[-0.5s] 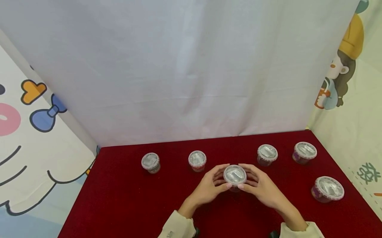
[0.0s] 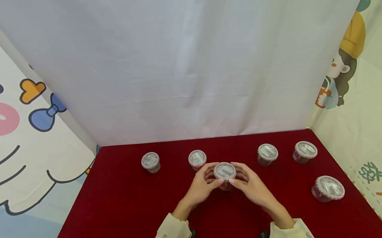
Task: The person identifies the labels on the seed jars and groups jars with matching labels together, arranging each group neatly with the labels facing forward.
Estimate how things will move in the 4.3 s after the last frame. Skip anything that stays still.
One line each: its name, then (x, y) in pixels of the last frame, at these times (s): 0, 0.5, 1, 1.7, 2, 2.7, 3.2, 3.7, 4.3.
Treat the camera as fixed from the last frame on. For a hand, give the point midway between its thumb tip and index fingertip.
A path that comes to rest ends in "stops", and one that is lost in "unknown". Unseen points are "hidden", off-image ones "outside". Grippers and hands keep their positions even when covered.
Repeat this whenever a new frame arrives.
clear-lidded seed jar with red label: (225, 175) (222, 178) (219, 177) (218, 178) (217, 177) stops
left hand: (218, 168) (214, 168) (211, 166) (210, 166) (209, 167) stops
right hand: (225, 168) (222, 166) (219, 167) (218, 166) (216, 166) (216, 166) (216, 165) (215, 166) (214, 167)

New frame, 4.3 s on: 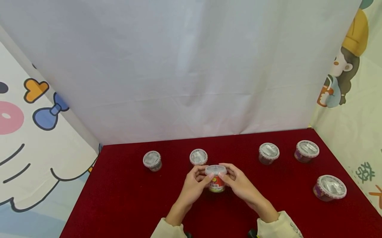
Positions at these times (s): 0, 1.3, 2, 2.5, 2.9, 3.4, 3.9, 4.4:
clear-lidded seed jar with red label: (216, 178) (220, 174) (224, 165) (223, 162) (223, 160) stops
left hand: (208, 167) (212, 165) (216, 159) (215, 157) (214, 155) (212, 155) (212, 155) (212, 158)
right hand: (215, 166) (219, 163) (224, 157) (223, 154) stops

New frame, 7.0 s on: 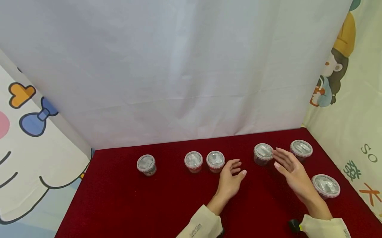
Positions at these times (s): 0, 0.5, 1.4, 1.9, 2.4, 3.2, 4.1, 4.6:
clear-lidded seed jar with teal label: (263, 154) (263, 154) (263, 154) (263, 154) (263, 154) (260, 158) (248, 166) (239, 168)
left hand: (238, 163) (242, 159) (246, 156) (251, 154) (253, 155) (247, 156) (238, 159) (231, 162)
right hand: (267, 153) (271, 152) (268, 152) (265, 152) (261, 152) (257, 154) (247, 160) (239, 162)

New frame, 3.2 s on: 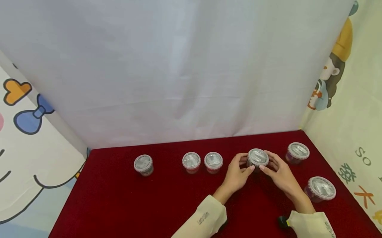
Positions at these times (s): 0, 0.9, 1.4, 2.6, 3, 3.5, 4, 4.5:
clear-lidded seed jar with teal label: (258, 160) (246, 167) (237, 169) (225, 175) (223, 177) (221, 177) (218, 178) (218, 179)
left hand: (245, 158) (236, 160) (229, 163) (217, 166) (215, 166) (213, 167) stops
right hand: (255, 156) (244, 161) (237, 163) (225, 164) (223, 165) (221, 166) stops

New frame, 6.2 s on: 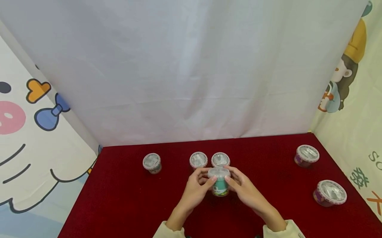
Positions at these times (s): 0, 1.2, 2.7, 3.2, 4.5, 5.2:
clear-lidded seed jar with teal label: (220, 181) (215, 182) (184, 185) (168, 182) (138, 177) (127, 173)
left hand: (211, 169) (207, 169) (178, 175) (163, 174) (133, 170) (124, 167)
right hand: (219, 167) (215, 168) (185, 173) (170, 172) (141, 166) (130, 164)

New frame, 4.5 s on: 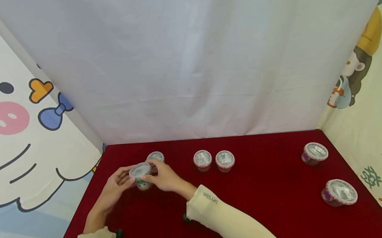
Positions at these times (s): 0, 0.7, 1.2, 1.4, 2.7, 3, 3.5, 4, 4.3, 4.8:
clear-lidded seed jar with teal label: (141, 176) (131, 172) (128, 173) (129, 172) (132, 167) stops
left hand: (137, 169) (128, 166) (126, 168) (126, 167) (129, 164) (126, 164) (121, 163) (132, 162) (143, 163) (159, 164)
right hand: (145, 165) (134, 163) (132, 165) (132, 164) (135, 168) (135, 170) (145, 170) (167, 166) (178, 166) (197, 164)

